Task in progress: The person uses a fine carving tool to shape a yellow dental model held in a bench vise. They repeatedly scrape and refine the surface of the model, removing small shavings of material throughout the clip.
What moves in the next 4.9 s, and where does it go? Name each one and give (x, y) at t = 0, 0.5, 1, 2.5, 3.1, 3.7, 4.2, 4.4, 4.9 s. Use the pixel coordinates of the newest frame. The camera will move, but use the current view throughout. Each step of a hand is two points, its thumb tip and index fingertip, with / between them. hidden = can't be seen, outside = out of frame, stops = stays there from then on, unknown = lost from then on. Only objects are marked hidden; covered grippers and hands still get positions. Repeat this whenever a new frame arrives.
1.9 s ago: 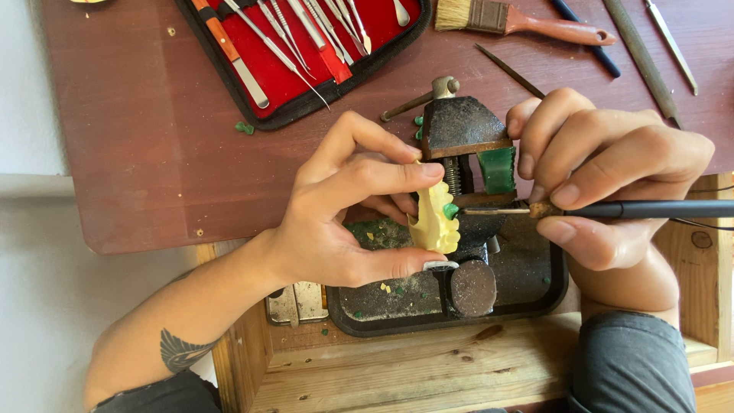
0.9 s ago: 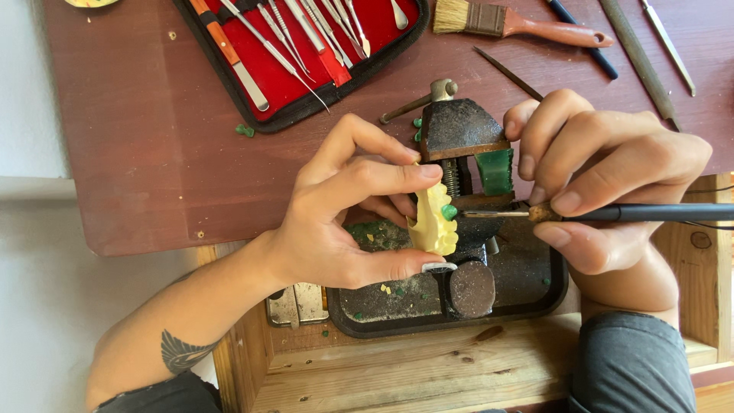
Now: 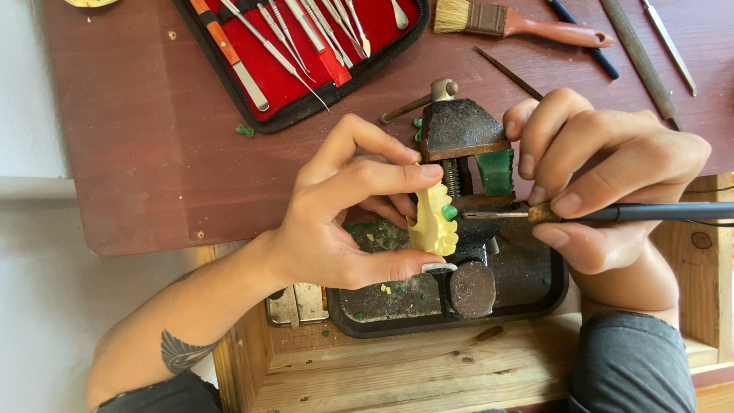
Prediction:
left hand: (434, 263)/(428, 179) (434, 263)/(428, 179) (432, 263)/(429, 179) (434, 263)/(429, 179) (438, 249)/(429, 181) stops

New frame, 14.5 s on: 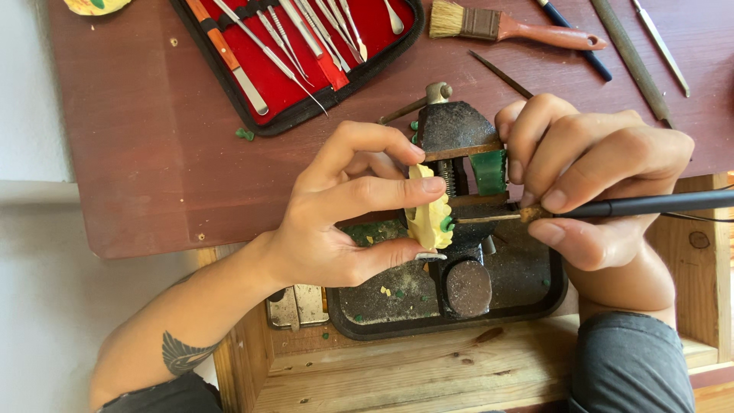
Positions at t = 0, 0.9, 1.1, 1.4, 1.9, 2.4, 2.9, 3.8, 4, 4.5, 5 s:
yellow dental model with green wax tooth: (429, 212) (417, 226) (404, 224) stops
electric wax carving pen with dark handle: (609, 208) (617, 218) (620, 229) (584, 232) (581, 232) (581, 230) (580, 231) (582, 233) (582, 233) (582, 234) (589, 229)
left hand: (437, 238)/(431, 191) (429, 249)/(411, 215) (427, 253)/(384, 212) (425, 255)/(383, 220) (424, 253)/(384, 222) (424, 254)/(384, 222) stops
right hand: (538, 228)/(552, 207) (548, 235)/(568, 206) (545, 240)/(575, 214) (515, 242)/(538, 223) (503, 240)/(530, 222) (503, 237)/(530, 220) (501, 239)/(530, 222) (504, 242)/(531, 224) (503, 241)/(533, 224) (505, 242)/(533, 224) (516, 237)/(540, 221)

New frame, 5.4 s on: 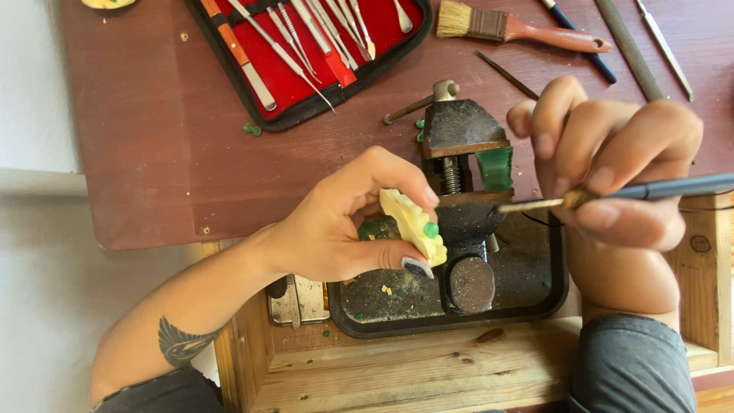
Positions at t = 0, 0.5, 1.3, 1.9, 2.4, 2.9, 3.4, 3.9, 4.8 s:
yellow dental model with green wax tooth: (413, 226) (422, 223) (423, 215) (425, 215) (427, 216) stops
electric wax carving pen with dark handle: (642, 190) (646, 134) (643, 137) (644, 135) (644, 135) (645, 136) (646, 135) stops
left hand: (417, 260)/(424, 201) (421, 254)/(419, 206) (424, 247)/(431, 194) (431, 234)/(438, 181) (433, 233)/(437, 176) (435, 232)/(440, 179) (433, 231)/(430, 181) (432, 231)/(430, 186) (434, 236)/(431, 189)
right hand: (591, 217)/(605, 183) (600, 157)/(614, 125) (597, 163)/(608, 132) stops

